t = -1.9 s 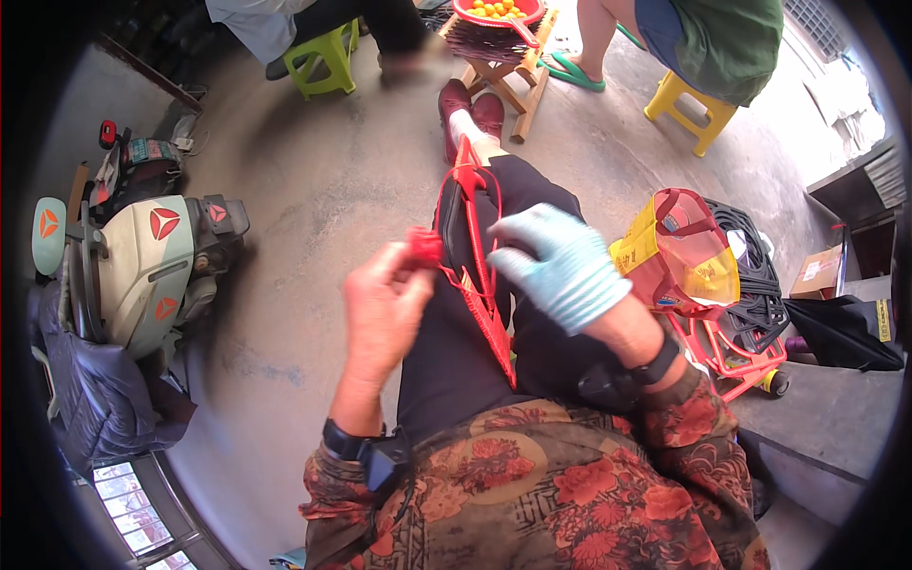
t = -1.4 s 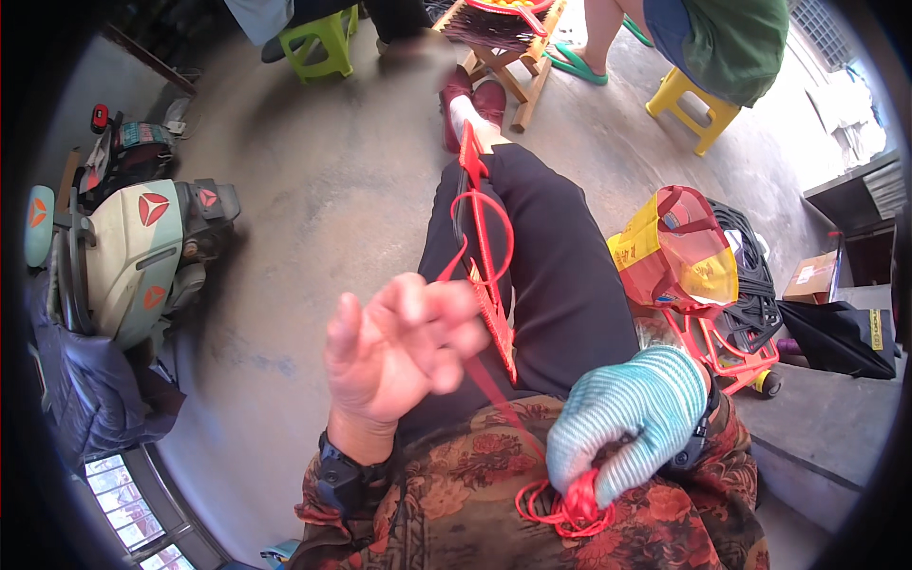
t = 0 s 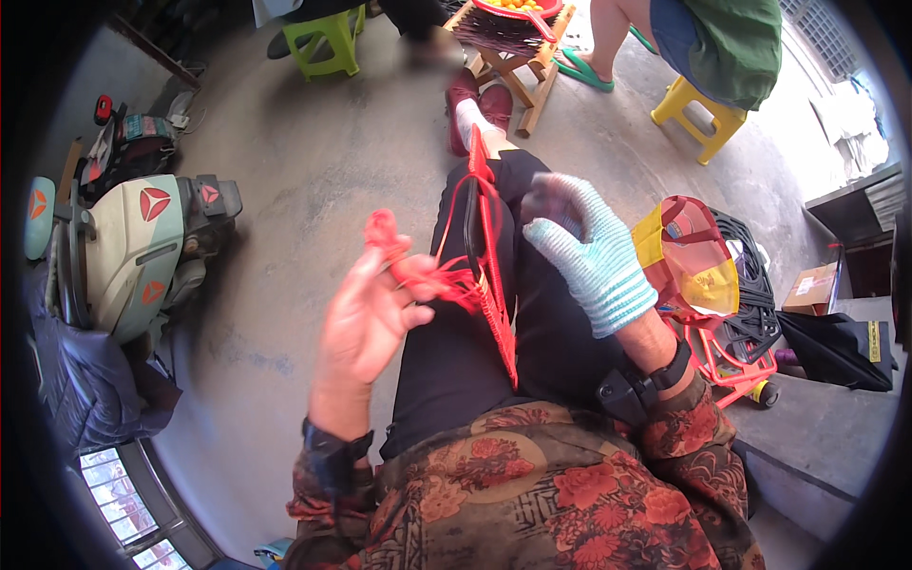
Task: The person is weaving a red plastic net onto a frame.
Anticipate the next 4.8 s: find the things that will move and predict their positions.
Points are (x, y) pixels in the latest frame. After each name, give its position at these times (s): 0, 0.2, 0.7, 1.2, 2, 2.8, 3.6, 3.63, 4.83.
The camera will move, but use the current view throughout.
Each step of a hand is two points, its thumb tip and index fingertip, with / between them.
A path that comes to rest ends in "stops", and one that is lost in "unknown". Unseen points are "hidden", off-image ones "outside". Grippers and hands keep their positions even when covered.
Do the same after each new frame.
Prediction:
bundle of red plastic cord: (410, 265) (274, 452) (409, 306) (363, 237) (305, 250) (663, 238) (787, 422) (786, 421) (487, 312)
red and black plastic frame: (489, 256) (489, 256) (489, 256) (489, 256) (491, 253) (497, 271) (497, 271) (497, 271) (469, 243)
left hand: (373, 260)/(403, 248) (201, 427)/(250, 426) (430, 296)/(424, 272) (384, 250)/(375, 213) (343, 272)/(317, 235) (466, 353)/(473, 365) (331, 292)/(417, 345) (359, 307)/(452, 365) (341, 371)/(348, 338)
right hand: (520, 232)/(531, 184) (475, 308)/(473, 209) (616, 395)/(585, 392) (624, 190)/(607, 159) (481, 243)/(488, 199) (693, 227)/(660, 220) unknown

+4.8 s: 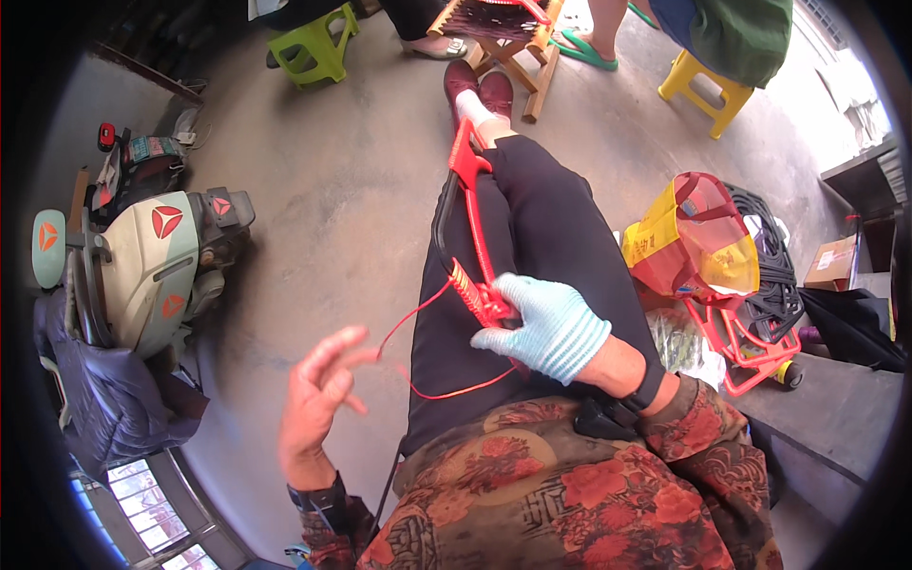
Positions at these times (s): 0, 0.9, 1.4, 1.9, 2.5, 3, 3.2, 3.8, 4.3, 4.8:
bundle of red plastic cord: (496, 304) (475, 318) (474, 321) (509, 316) (508, 298) (558, 292) (651, 206) (486, 261) outside (414, 339)
red and black plastic frame: (470, 235) (457, 226) (455, 219) (483, 214) (489, 221) (485, 246) stops
left hand: (353, 370)/(360, 337) (421, 286)/(426, 265) (433, 304)/(438, 295) (489, 314)/(481, 302) (482, 327)/(501, 334) (407, 379)/(448, 371) (394, 278)/(395, 215) (465, 269)/(465, 247) outside (420, 326)/(420, 313)
right hand: (476, 335)/(499, 305) (471, 338)/(484, 311) (472, 345)/(488, 323) (490, 339)/(513, 320) (494, 313)/(520, 301) (537, 272)/(539, 265) (660, 146)/(635, 151) (518, 266)/(511, 221) (451, 386)/(388, 287) (584, 422)/(564, 423)

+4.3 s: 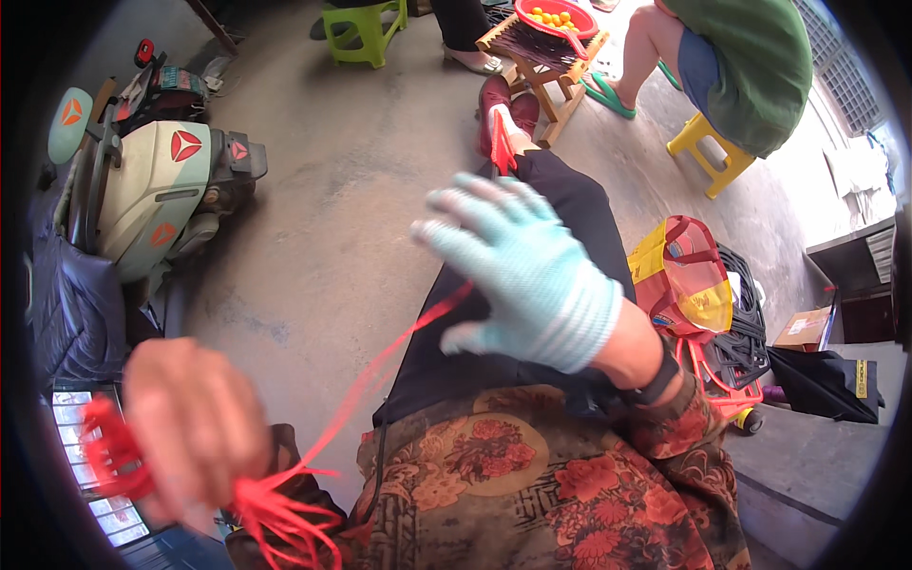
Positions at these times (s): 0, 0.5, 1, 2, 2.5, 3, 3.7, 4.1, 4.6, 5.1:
bundle of red plastic cord: (214, 484) (420, 296) (444, 282) (610, 368) (552, 288) (506, 281) (506, 227) (406, 236) (245, 277) (459, 267)
red and black plastic frame: (502, 192) (502, 192) (497, 232) (500, 217) (500, 217) (494, 210) (501, 214) (495, 216) (495, 216) (504, 221)
left hand: (175, 522)/(199, 514) (430, 283)/(431, 275) (491, 278)/(468, 257) (421, 259)/(487, 304) (379, 327)/(411, 323) (357, 411)/(371, 425) (490, 261)/(494, 242) (382, 225)/(400, 222) (207, 254)/(228, 251) (487, 270)/(468, 249)
right hand: (457, 335)/(429, 223) (579, 382)/(559, 383) (648, 470)/(625, 470) (614, 376)/(592, 376) (529, 309)/(546, 277) (482, 300)/(510, 275) (507, 243)/(510, 220) (514, 229)/(558, 170) (564, 380)/(549, 370) (622, 344)/(617, 343)

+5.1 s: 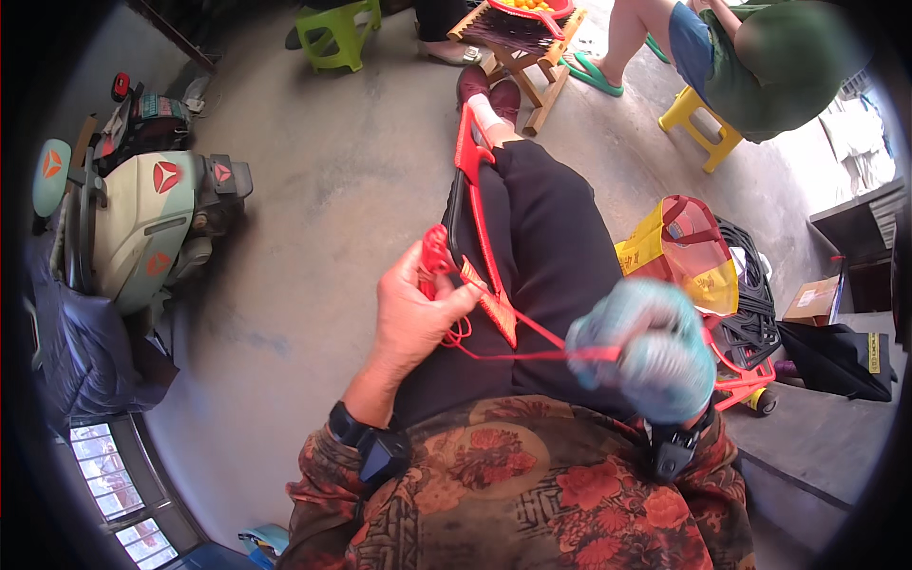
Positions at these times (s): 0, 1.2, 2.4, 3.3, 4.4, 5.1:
bundle of red plastic cord: (439, 278) (525, 283) (476, 236) (405, 303) (600, 294) (485, 285)
left hand: (467, 278)/(447, 257) (346, 327)/(390, 328) (470, 260)/(480, 247) (436, 300)/(428, 273) (363, 269)/(455, 294) (343, 405)/(368, 402)
right hand: (608, 362)/(603, 360) (492, 304)/(510, 261) (482, 247)/(490, 210) (556, 385)/(541, 375) (669, 271)/(612, 261) (461, 303)/(487, 273)

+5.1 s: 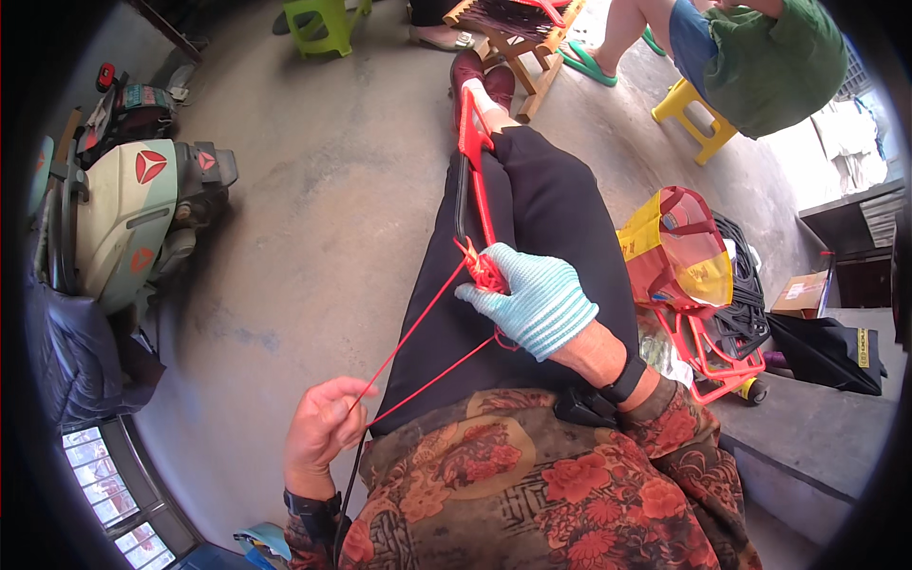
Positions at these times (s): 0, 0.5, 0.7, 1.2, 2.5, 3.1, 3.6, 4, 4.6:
bundle of red plastic cord: (489, 275) (570, 224) (545, 185) (309, 307) (378, 213) (616, 475) (485, 292) (547, 200) (340, 259)
left hand: (340, 405)/(366, 400) (239, 370)/(221, 316) (434, 233)/(436, 191) (216, 266)/(246, 297) (389, 232)/(392, 212) (304, 260)/(405, 263) (337, 433)/(360, 431) (349, 249)/(354, 183) (278, 242)/(301, 244)
right hand: (464, 295)/(490, 262) (567, 200)/(568, 186) (542, 185)/(552, 170) (472, 239)/(492, 129) (530, 207)/(531, 192) (667, 498)/(612, 490) (467, 300)/(486, 273) (572, 196)/(574, 184) (480, 221)/(499, 125)

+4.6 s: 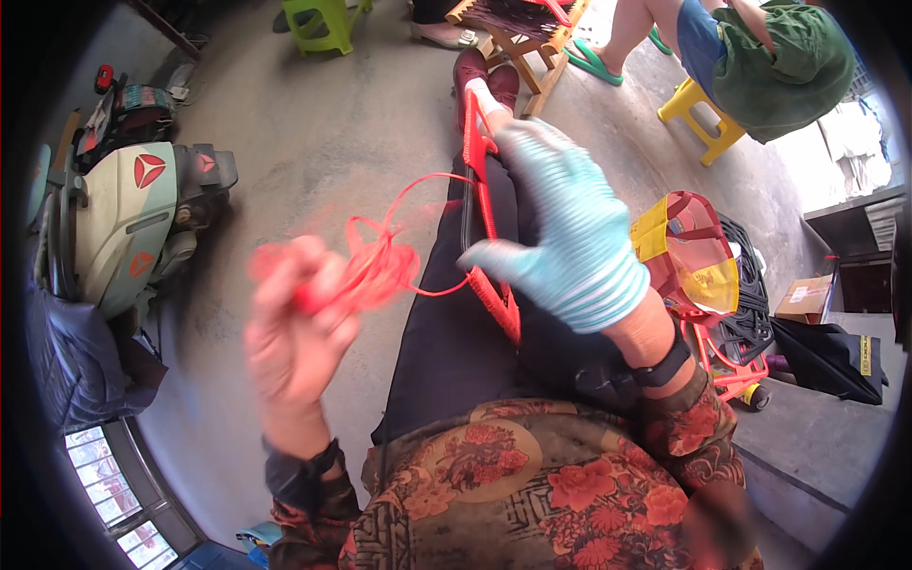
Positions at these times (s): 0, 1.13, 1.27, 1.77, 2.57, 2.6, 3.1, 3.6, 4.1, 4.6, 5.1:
bundle of red plastic cord: (339, 278) (325, 224) (431, 243) (640, 457) (474, 322) (472, 323) (467, 328) (562, 192) (435, 255) (217, 299) (422, 274)
red and black plastic frame: (482, 217) (482, 217) (482, 217) (482, 217) (448, 219) (446, 218) (444, 218) (478, 214) stops
left hand: (274, 261)/(297, 263) (355, 243)/(353, 211) (431, 273)/(438, 254) (361, 265)/(459, 290) (371, 309)/(385, 296) (375, 292)/(390, 275) (413, 290)/(428, 280) (388, 241)/(417, 208) (431, 252)/(435, 239) (155, 275)/(189, 262) (473, 284)/(450, 251)
right hand: (484, 235)/(506, 135) (568, 172)/(567, 163) (494, 240)/(499, 226) (706, 433)/(659, 433) (470, 324)/(488, 312) (470, 323)/(486, 312) (467, 330)/(483, 312) (575, 192)/(575, 178) (492, 248)/(501, 201) (592, 233)/(547, 258) (608, 385)/(588, 373)

